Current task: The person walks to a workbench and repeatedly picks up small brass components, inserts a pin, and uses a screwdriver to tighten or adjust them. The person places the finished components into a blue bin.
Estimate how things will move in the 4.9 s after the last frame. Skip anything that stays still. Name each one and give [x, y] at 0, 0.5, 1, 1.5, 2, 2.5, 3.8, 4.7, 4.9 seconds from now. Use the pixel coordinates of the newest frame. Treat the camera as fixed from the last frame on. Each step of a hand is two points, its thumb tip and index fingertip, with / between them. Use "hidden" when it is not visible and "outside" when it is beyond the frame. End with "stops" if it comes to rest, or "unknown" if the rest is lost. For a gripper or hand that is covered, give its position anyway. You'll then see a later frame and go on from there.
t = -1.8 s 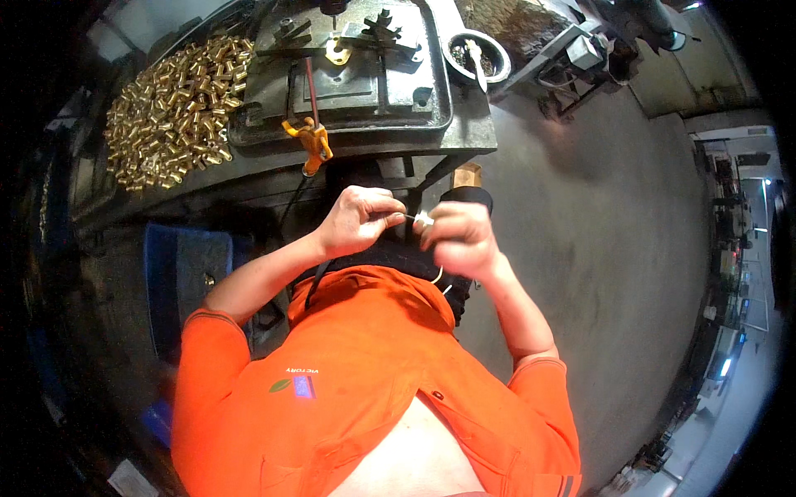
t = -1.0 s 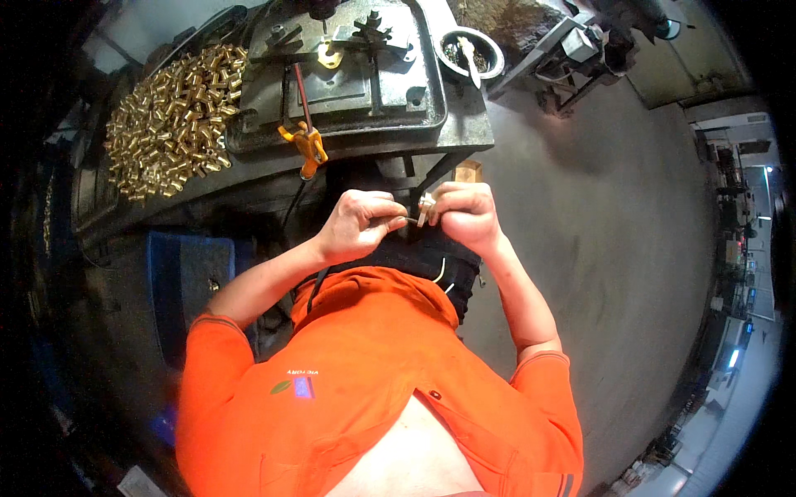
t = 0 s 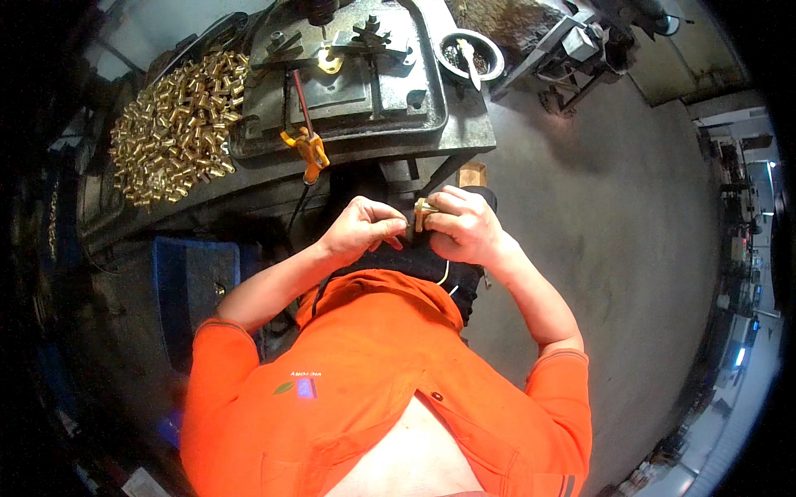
flanged brass fitting: [422, 214] [423, 221] [415, 236] [414, 237] [416, 225] [409, 232] [409, 233] [414, 226] [411, 233]
right hand: [436, 234]/[435, 226] [435, 240]/[437, 238] [428, 257]/[421, 261] [427, 256]/[422, 261] [430, 241]/[426, 237] [429, 256]/[419, 250] [426, 252]/[419, 254] [432, 251]/[427, 246] [429, 255]/[422, 255]

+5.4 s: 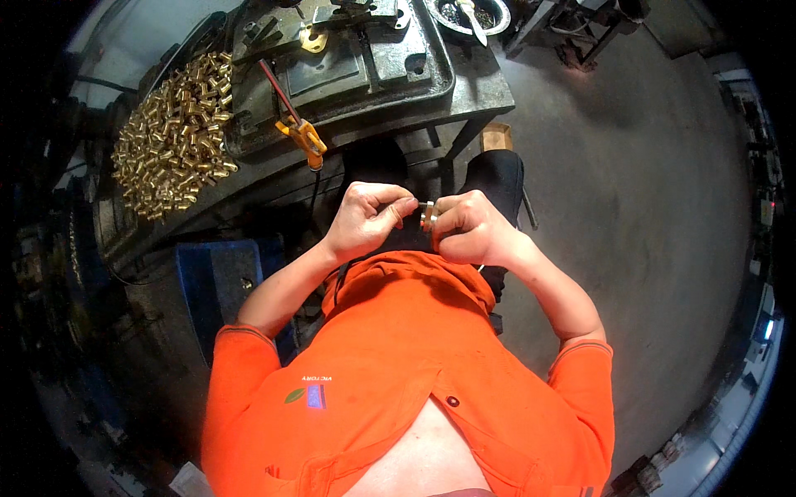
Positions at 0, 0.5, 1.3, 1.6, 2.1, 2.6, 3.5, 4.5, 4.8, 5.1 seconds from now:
flanged brass fitting: [429, 216] [433, 217] [463, 199] [464, 203] [455, 210] [461, 212] [512, 154] [466, 167] [476, 157] [481, 156]
thin dark metal pin: [420, 204] [421, 203] [419, 200] [430, 200] [430, 197] [435, 197] [443, 190] [439, 160] [435, 163] [436, 172]
left hand: [414, 203]/[411, 210] [414, 203]/[411, 212] [411, 196]/[415, 211] [419, 198]/[424, 209] [419, 196]/[422, 206] [426, 193]/[428, 204] [433, 187]/[435, 199] [430, 169]/[431, 164] [419, 168]/[430, 169] [426, 180]/[432, 174]
right hand: [450, 241]/[442, 241] [456, 243]/[446, 238] [477, 236]/[453, 225] [475, 240]/[454, 230] [471, 242]/[456, 240] [489, 231]/[475, 245] [523, 190]/[528, 179] [481, 212]/[487, 195] [496, 205]/[473, 180] [494, 216]/[460, 173]

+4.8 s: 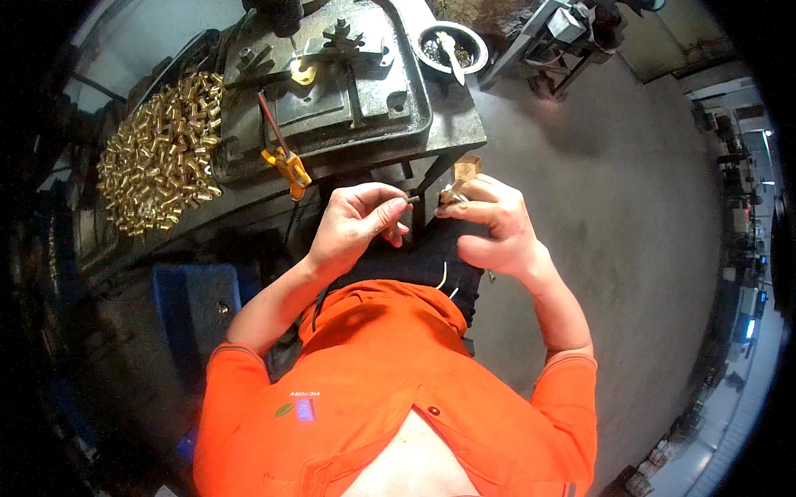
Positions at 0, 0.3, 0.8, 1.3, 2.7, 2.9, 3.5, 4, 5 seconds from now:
flanged brass fitting: [451, 194] [456, 193] [452, 196] [448, 197] [455, 196] [451, 200] [450, 206] [432, 205] [458, 195]
thin dark metal pin: [413, 199] [414, 207] [418, 218] [422, 220] [414, 207] [413, 211] [277, 250] [205, 274] hidden
left hand: [399, 203]/[408, 204] [405, 215]/[410, 209] [412, 228]/[414, 218] [414, 225]/[420, 220] [409, 214]/[411, 216] [409, 216]/[411, 219] [325, 232]/[327, 224] [204, 283]/[208, 278] [372, 227]/[367, 235]
right hand: [468, 237]/[448, 214] [466, 248]/[437, 208] [458, 253]/[435, 213] [463, 252]/[431, 215] [457, 255]/[433, 207] [445, 262]/[428, 209] [455, 257]/[432, 218] [444, 252]/[416, 222] [454, 206]/[451, 201]

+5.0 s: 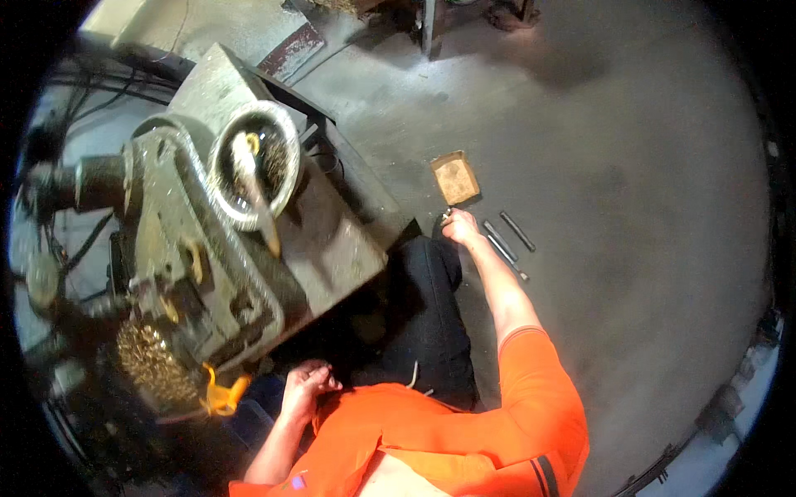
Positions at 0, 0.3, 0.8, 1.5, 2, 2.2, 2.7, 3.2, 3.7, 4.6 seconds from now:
flanged brass fitting: [448, 214] hidden hidden hidden hidden hidden hidden [274, 408] [268, 419] [229, 414]
small cardboard box: [455, 178] [455, 178] [459, 141] [197, 43] [193, 76] [219, 58] [185, 89] [168, 111] stops
orange air blow gun: [224, 395] [224, 395] [224, 395] [224, 395] [224, 395] [224, 395] [224, 395] [224, 395] [224, 395] [259, 303]
left hand: [325, 369]/[329, 368] [320, 371]/[325, 370] [327, 363]/[330, 359] [302, 386]/[305, 382] [307, 386]/[310, 383] [308, 391]/[311, 388] [305, 392]/[308, 389] [259, 420]/[256, 402] [269, 424]/[276, 410] [225, 417]/[229, 415]
right hand: [446, 231]/[443, 224] [435, 212]/[438, 210] [453, 185]/[451, 180] [204, 84]/[190, 65] [214, 78]/[215, 72] [235, 35]/[241, 35] [212, 60]/[209, 60] [314, 423]/[281, 428] [299, 438]/[282, 437] [276, 343]/[267, 336]

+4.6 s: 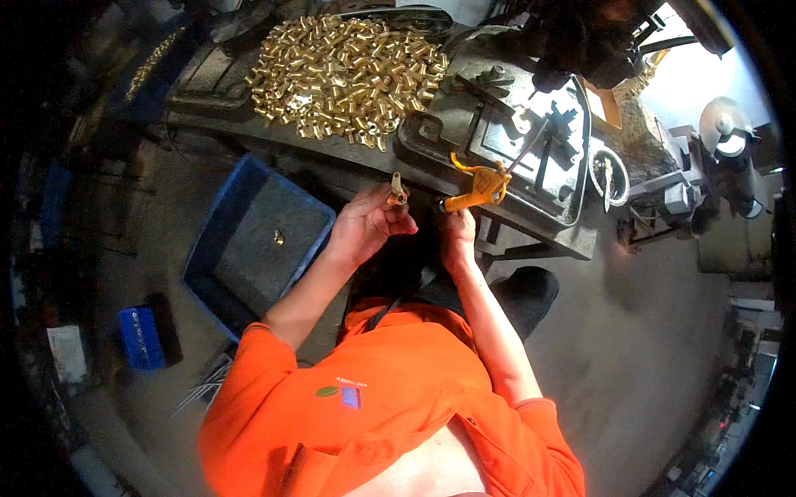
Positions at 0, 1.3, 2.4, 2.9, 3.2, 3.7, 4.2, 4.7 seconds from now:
flanged brass fitting: [398, 193] [332, 163] [327, 163] [328, 165] [329, 167] [337, 174] [343, 169] [345, 166]
orange air blow gun: [483, 186] [415, 232] [405, 228] [407, 228] [408, 226] [412, 226] [424, 227] [484, 173]
left hand: [379, 187]/[396, 193] [316, 151]/[341, 157] [315, 151]/[334, 158] [316, 153]/[335, 160] [318, 152]/[336, 160] [330, 159]/[344, 169] [334, 156]/[348, 165] [337, 152]/[354, 160]
right hand: [443, 213]/[442, 202] [430, 268]/[429, 237] [421, 262]/[426, 251] [427, 259]/[430, 252] [424, 263]/[426, 250] [429, 262]/[431, 252] [437, 262]/[439, 255] [457, 192]/[473, 154]

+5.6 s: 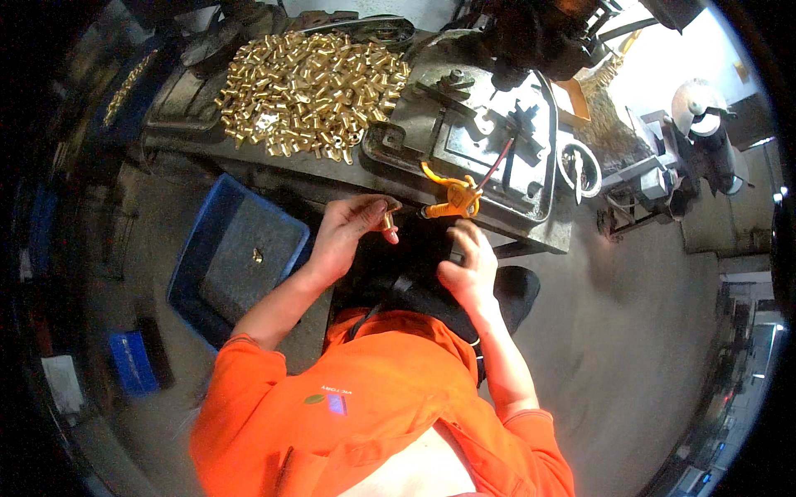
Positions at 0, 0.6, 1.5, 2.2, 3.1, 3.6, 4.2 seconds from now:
flanged brass fitting: [389, 217] [458, 257] [470, 287] [470, 295] [467, 293] [477, 295] [470, 296]
thin dark metal pin: hidden hidden [452, 268] [465, 280] [466, 280] [463, 295] [462, 283]
left hand: [382, 204]/[397, 208] [447, 255]/[454, 249] [452, 271]/[457, 269] [457, 282]/[459, 283] [456, 284]/[458, 279] [452, 296]/[458, 291] [449, 285]/[456, 280]
right hand: [446, 266]/[452, 233] [434, 293]/[439, 272] [480, 318]/[466, 306] [480, 323]/[475, 313] [471, 322]/[473, 313] [490, 314]/[492, 313] [477, 323]/[476, 317]

